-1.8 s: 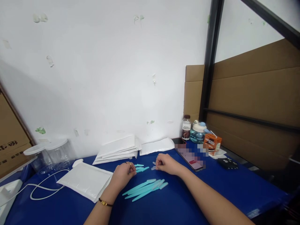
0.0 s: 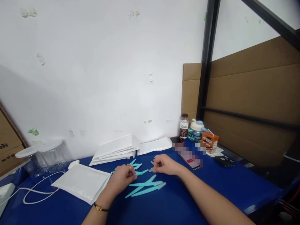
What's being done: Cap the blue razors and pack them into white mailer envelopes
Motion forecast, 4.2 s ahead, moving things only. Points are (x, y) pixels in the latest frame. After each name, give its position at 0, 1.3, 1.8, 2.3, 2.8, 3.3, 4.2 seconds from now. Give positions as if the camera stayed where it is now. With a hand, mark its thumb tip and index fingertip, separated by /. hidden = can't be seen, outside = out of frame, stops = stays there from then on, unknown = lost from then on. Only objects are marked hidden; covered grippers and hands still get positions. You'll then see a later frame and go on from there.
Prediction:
blue razor: (148, 191) (148, 191) (148, 191) (148, 191) (151, 185) (150, 183) (142, 168)
blue razor: hidden (148, 188) (148, 181) (132, 170) hidden hidden hidden
blue razor: (141, 186) (132, 170) hidden hidden hidden hidden hidden
clear razor cap: (162, 186) (162, 186) (162, 186) (162, 186) (159, 183) (160, 181) (154, 161)
clear razor cap: hidden (160, 180) (158, 178) (157, 162) hidden hidden hidden
clear razor cap: (153, 178) (156, 162) hidden hidden hidden hidden hidden
left hand: (136, 176)/(134, 178) (134, 172)/(133, 170) (143, 185)/(141, 185) (127, 173)/(127, 172) (146, 188)/(145, 186) (144, 185)/(145, 186) (139, 170)/(144, 176)
right hand: (153, 171)/(156, 171) (157, 163)/(157, 162) (158, 183)/(157, 177) (158, 164)/(158, 162) (158, 189)/(158, 184) (160, 185)/(160, 181) (154, 161)/(154, 161)

